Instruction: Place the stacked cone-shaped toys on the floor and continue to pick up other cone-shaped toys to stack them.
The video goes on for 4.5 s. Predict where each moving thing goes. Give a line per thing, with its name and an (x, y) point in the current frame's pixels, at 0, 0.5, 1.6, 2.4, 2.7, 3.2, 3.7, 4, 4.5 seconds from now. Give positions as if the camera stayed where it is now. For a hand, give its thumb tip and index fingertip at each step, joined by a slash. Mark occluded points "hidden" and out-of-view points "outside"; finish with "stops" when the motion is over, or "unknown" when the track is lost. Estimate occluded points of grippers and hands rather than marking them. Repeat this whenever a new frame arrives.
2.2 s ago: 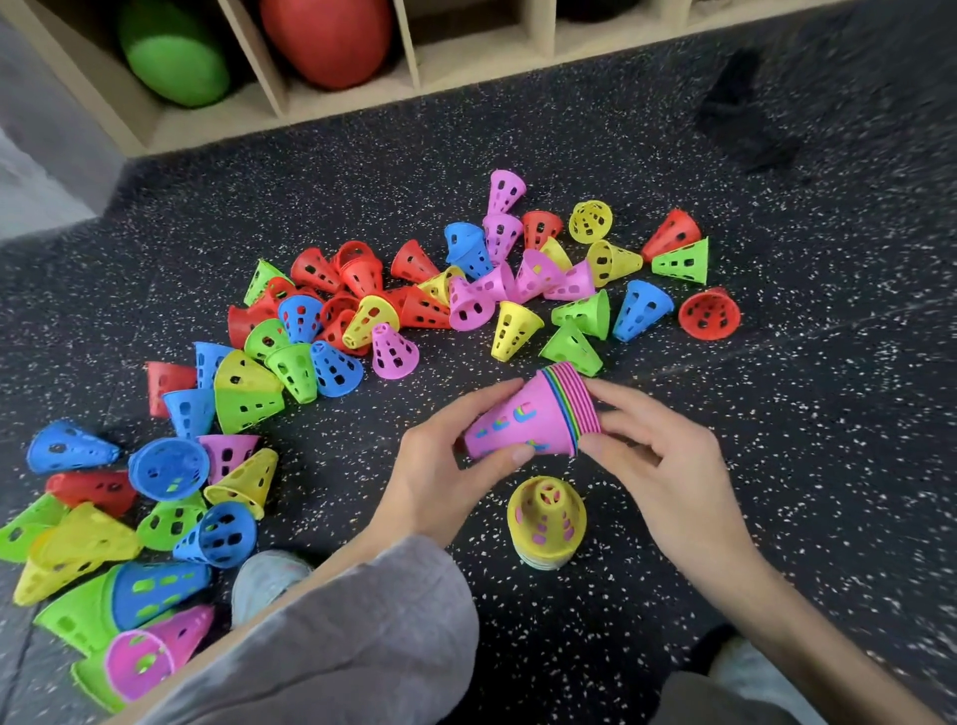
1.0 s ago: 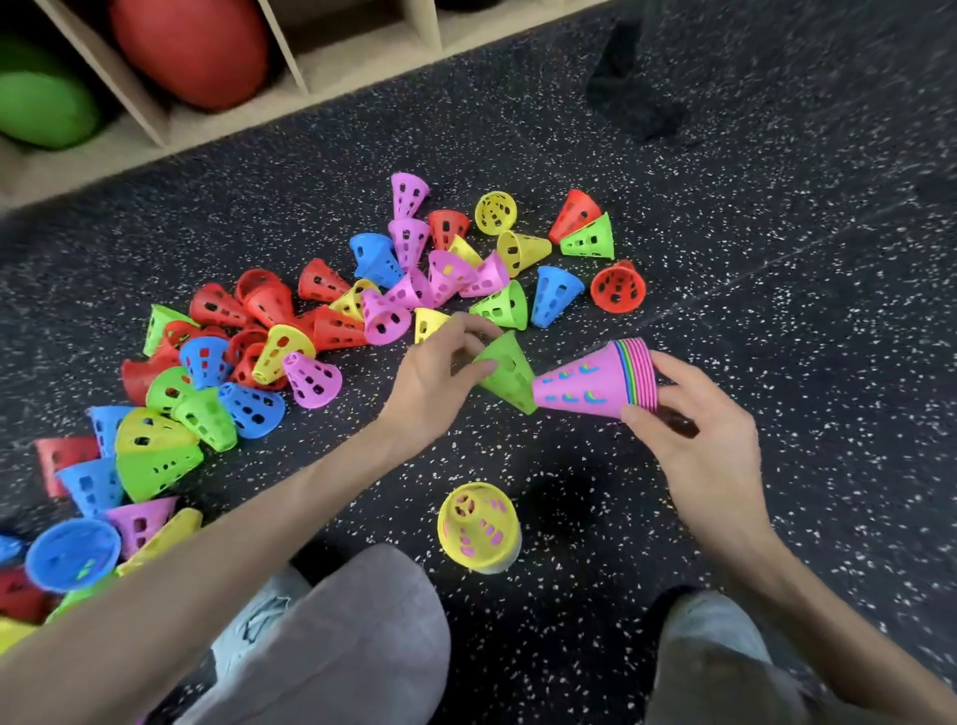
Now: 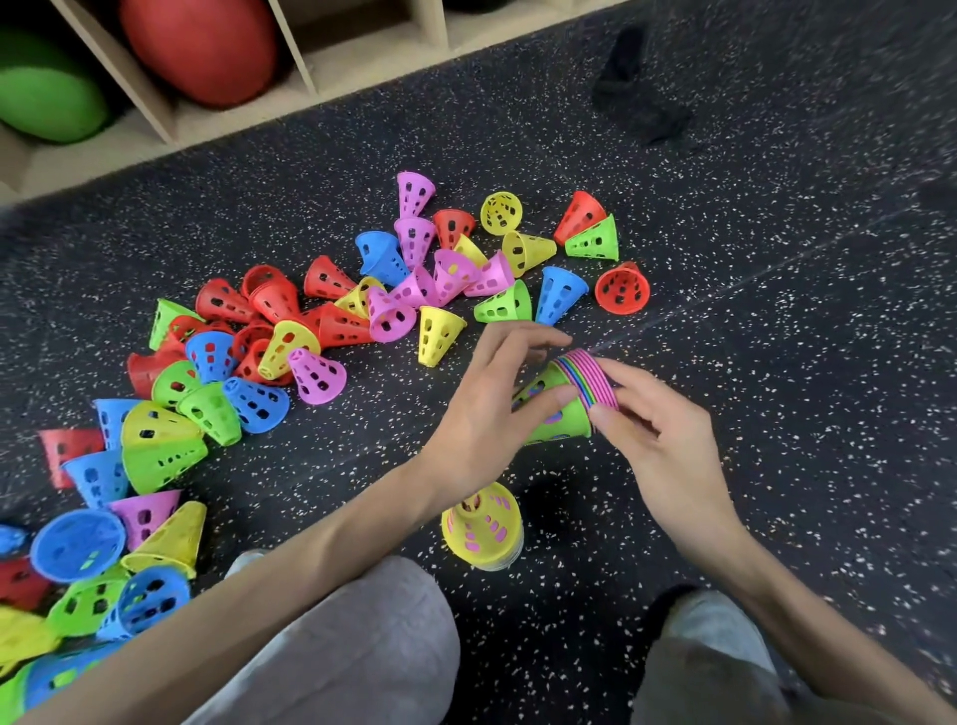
stack of nested multicolored cones: (573, 392) (567, 407) (593, 413) (523, 409) (508, 409) (522, 416) (535, 415) (554, 393) (511, 406)
green perforated cone: (549, 410) (540, 419) (569, 422) hidden hidden hidden hidden hidden hidden
yellow perforated cone: (438, 333) (438, 333) (483, 385) (500, 417) (484, 417) (495, 425) (508, 424) (526, 399) hidden
pink perforated cone: (317, 375) (317, 375) (317, 375) (317, 375) (317, 375) (317, 375) (341, 380) (409, 400) (487, 414)
left hand: (570, 388)/(568, 342) (486, 354)/(478, 320) (482, 410)/(493, 351) (499, 437)/(497, 378) (482, 431)/(482, 383) (335, 387)/(320, 341) (325, 380)/(326, 360) (376, 410)/(377, 388) (459, 435)/(452, 409)
right hand: (596, 413)/(589, 363) (586, 435)/(588, 373) (610, 439)/(616, 381) (557, 427)/(551, 374) (530, 441)/(535, 372) (544, 445)/(546, 384) (556, 444)/(555, 385) (574, 423)/(582, 359) (542, 427)/(539, 367)

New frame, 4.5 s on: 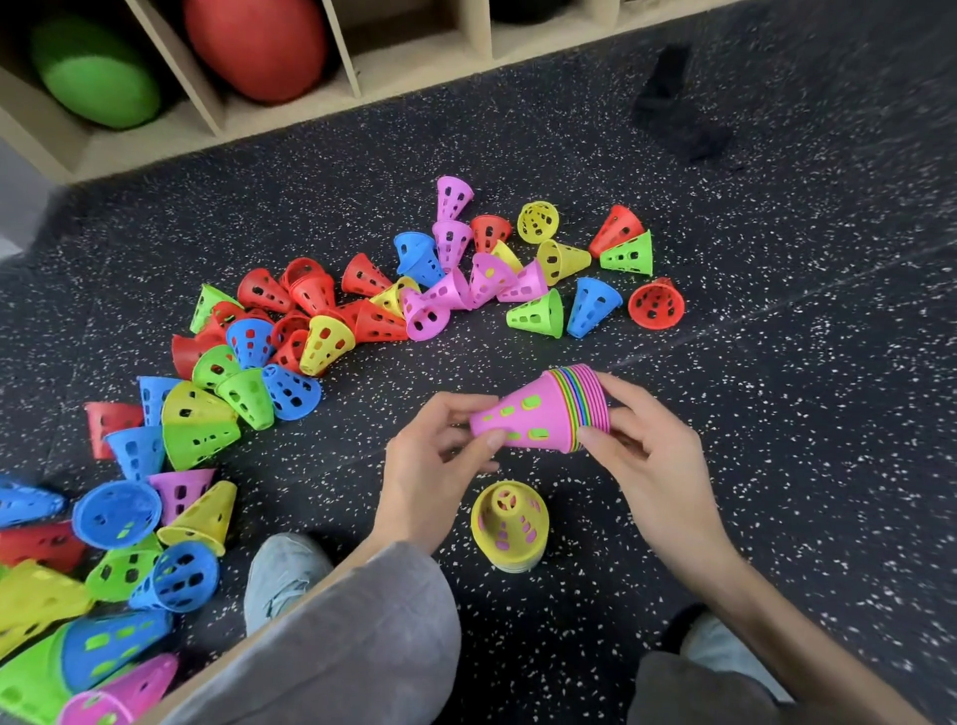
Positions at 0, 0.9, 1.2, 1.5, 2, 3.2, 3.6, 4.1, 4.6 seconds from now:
stack of nested multicolored cones: (550, 411) (641, 411) (678, 415) (668, 425) (688, 403) (666, 210) (670, 137) (528, 251) (456, 335)
pink perforated cone: (526, 417) (619, 412) (659, 415) (650, 425) (669, 401) hidden hidden hidden hidden
green perforated cone: (538, 315) (538, 315) (538, 315) (531, 355) (544, 367) (583, 238) (552, 197) (510, 286) (448, 375)
left hand: (496, 436)/(493, 409) (555, 348)/(559, 294) (548, 357)/(564, 291) (529, 378)/(545, 324) (567, 396)/(552, 328) (663, 289)/(716, 92) (673, 236)/outside (529, 301)/(538, 172) (471, 367)/(456, 291)
right hand: (580, 434)/(582, 375) (652, 437)/(672, 383) (682, 443)/(709, 389) (673, 453)/(700, 399) (691, 429)/(711, 387) (695, 257)/(727, 134) (734, 206)/outside (610, 271)/(595, 217) (654, 340)/(649, 309)

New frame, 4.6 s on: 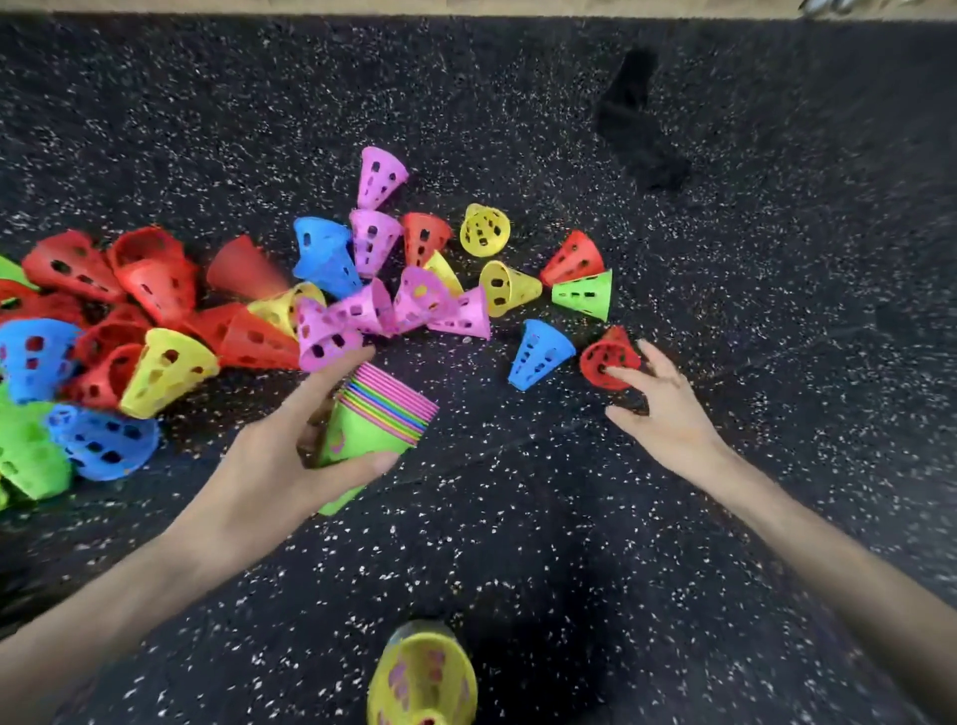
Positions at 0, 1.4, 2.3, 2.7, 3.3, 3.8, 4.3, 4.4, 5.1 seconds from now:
stack of nested multicolored cones: (371, 426) (424, 434) (453, 426) (460, 412) (415, 427) (384, 462) (361, 455) (361, 457) (355, 448)
green perforated cone: (353, 448) (407, 460) (432, 447) (436, 431) (403, 443) hidden hidden hidden hidden
red perforated cone: (609, 360) (441, 406) (485, 396) (496, 389) (445, 400) (409, 426) (372, 420) (371, 425) (358, 424)
pink perforated cone: (325, 336) (325, 336) (327, 342) (337, 365) (372, 474) (370, 490) (354, 483) (353, 490) (347, 479)
pink perforated cone: (422, 297) (422, 297) (422, 297) (422, 297) (422, 297) (422, 297) (422, 297) (422, 297) (371, 403)
left hand: (390, 477)/(378, 356) (433, 468)/(410, 382) (323, 362)/(316, 323) (345, 396)/(332, 331) (410, 500)/(369, 420) (412, 508)/(380, 396) (384, 480)/(343, 399) (381, 486)/(338, 405) (378, 482)/(337, 396)
right hand: (609, 411)/(605, 370) (433, 475)/(454, 443) (454, 453)/(479, 436) (462, 440)/(477, 424) (423, 471)/(429, 452) (402, 482)/(413, 476) (478, 368)/(466, 326) (468, 364)/(456, 324) (382, 418)/(365, 394)

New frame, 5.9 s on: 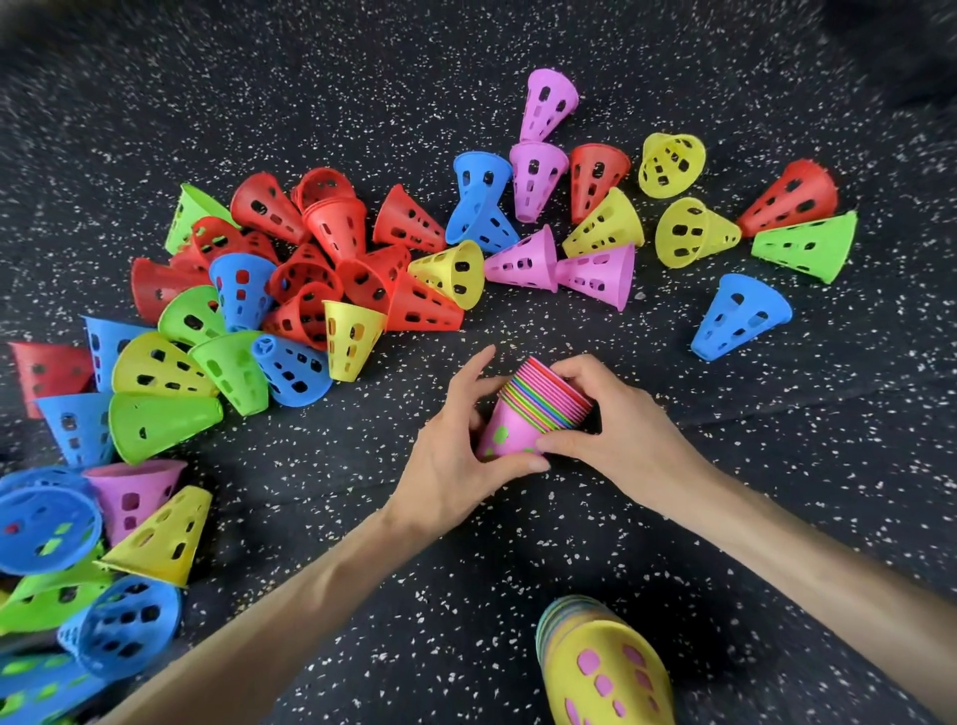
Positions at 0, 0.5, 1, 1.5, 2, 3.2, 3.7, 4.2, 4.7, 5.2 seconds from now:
stack of nested multicolored cones: (534, 407) (537, 422) (606, 364) (614, 342) (585, 382) (586, 398) (587, 403) (580, 393) stops
pink perforated cone: (510, 432) (512, 451) (568, 387) (575, 359) hidden hidden hidden hidden hidden hidden
red perforated cone: (422, 306) (422, 306) (462, 407) (497, 412) (558, 415) (570, 434) stops
blue perforated cone: (740, 314) (740, 314) (740, 314) (740, 314) (740, 314) (624, 338) (604, 365) (601, 357) (600, 354) hidden
green perforated cone: (809, 245) (809, 245) (809, 245) (809, 245) (809, 245) (809, 245) (809, 245) (809, 245) (767, 245) (595, 352)
left hand: (549, 462)/(492, 348) (421, 326)/(392, 277) (483, 403)/(486, 379) (520, 438)/(485, 353) (593, 435)/(566, 331) (596, 441)/(570, 339) (600, 442)/(577, 342) (595, 435)/(564, 338) (594, 434)/(563, 336) (600, 438)/(569, 337)
right hand: (532, 444)/(540, 383) (546, 439)/(550, 386) (610, 390)/(626, 334) (615, 361)/(640, 308) (597, 401)/(591, 348) (662, 344)/(644, 311) (635, 371)/(605, 360) (820, 284)/(814, 242) (806, 262)/(820, 221) (626, 361)/(602, 344)

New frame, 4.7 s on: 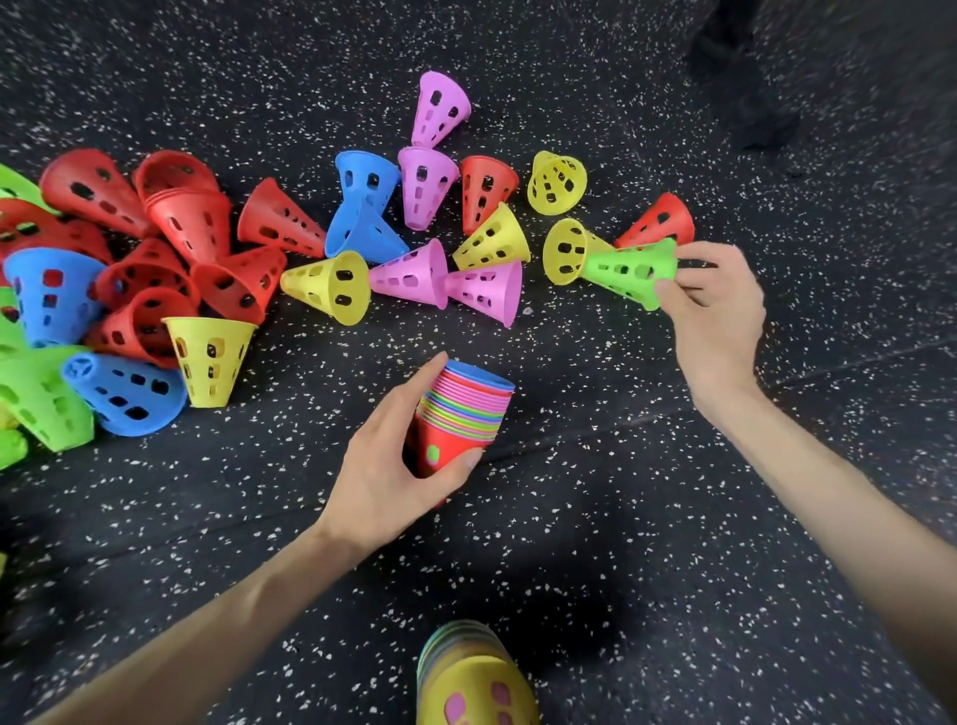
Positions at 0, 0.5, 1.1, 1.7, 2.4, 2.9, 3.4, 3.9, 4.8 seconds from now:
stack of nested multicolored cones: (461, 414) (462, 418) (470, 424) (470, 428) (486, 397) (446, 413) (462, 404) (504, 362) (375, 463)
red perforated cone: (444, 451) (445, 453) (446, 462) (438, 461) (447, 418) hidden hidden hidden hidden
green perforated cone: (634, 271) (474, 374) (494, 387) (507, 392) (520, 371) (491, 386) hidden hidden hidden
yellow perforated cone: (330, 286) (330, 286) (330, 286) (343, 306) (401, 443) (392, 442) (416, 432) (452, 378) hidden
yellow perforated cone: (209, 357) (209, 357) (209, 357) (209, 357) (209, 357) (209, 357) (240, 342) (330, 457) (298, 524)
left hand: (475, 456)/(443, 357) (481, 460)/(448, 358) (478, 475)/(447, 372) (347, 344)/(329, 265) (438, 480)/(399, 399) (421, 476)/(396, 396) (284, 372)/(233, 307) (353, 485)/(326, 408) (307, 551)/(294, 482)
right hand: (665, 288)/(675, 252) (505, 383)/(481, 366) (466, 460)/(482, 371) (465, 456)/(483, 384) (466, 441)/(493, 367) (436, 458)/(467, 378) (455, 445)/(485, 373) (487, 400)/(529, 335) (368, 522)/(396, 415)

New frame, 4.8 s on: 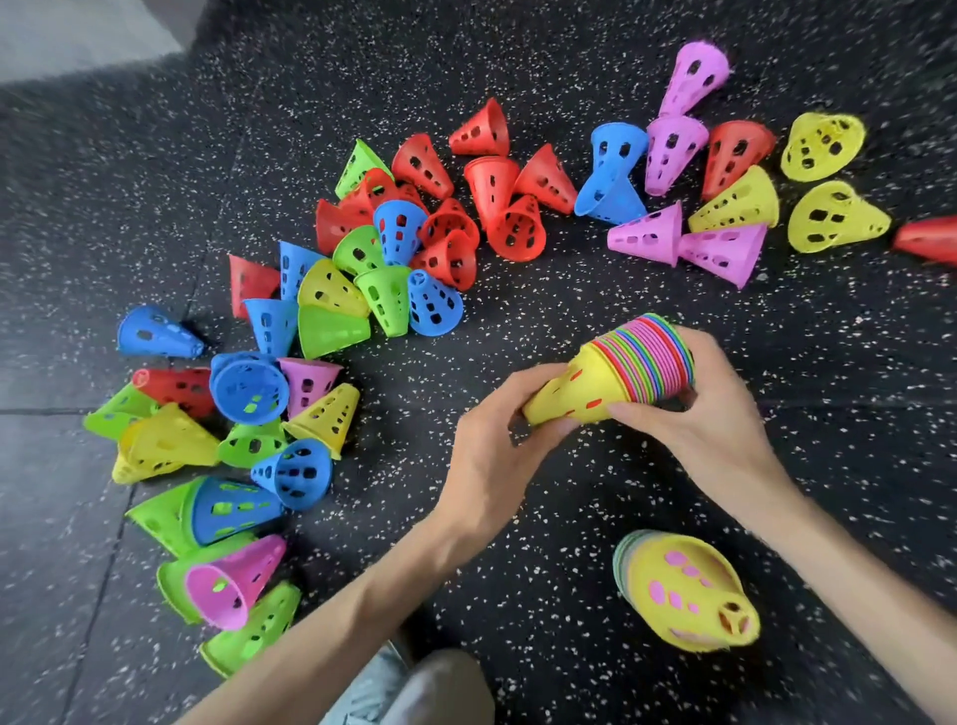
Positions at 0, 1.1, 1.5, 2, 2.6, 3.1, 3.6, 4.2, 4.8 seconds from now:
stack of nested multicolored cones: (625, 368) (429, 604) (392, 535) (394, 558) (384, 594) (423, 574) (423, 581) (432, 578) (417, 589)
yellow perforated cone: (574, 392) outside outside outside hidden hidden hidden hidden hidden
pink perforated cone: (235, 580) (212, 600) (223, 606) (239, 695) (297, 662) (345, 623) (343, 630) (372, 613) hidden
green perforated cone: (187, 583) (187, 583) (187, 583) (187, 583) (187, 583) (213, 596) (191, 584) (312, 602) (349, 620)
left hand: (564, 422)/(562, 370) (220, 614)/(206, 552) (281, 618)/(234, 534) (368, 703)/(283, 537) (332, 680)/(300, 567) (250, 624)/(211, 577) (215, 599)/(176, 579) (360, 643)/(301, 548) (367, 651)/(338, 585)
right hand: (612, 412)/(647, 334) (403, 680)/(458, 519) (377, 600)/(423, 470) (381, 627)/(422, 501) (386, 646)/(428, 526) (415, 629)/(456, 528) (412, 638)/(456, 530) (415, 634)/(458, 538) (410, 647)/(445, 545)

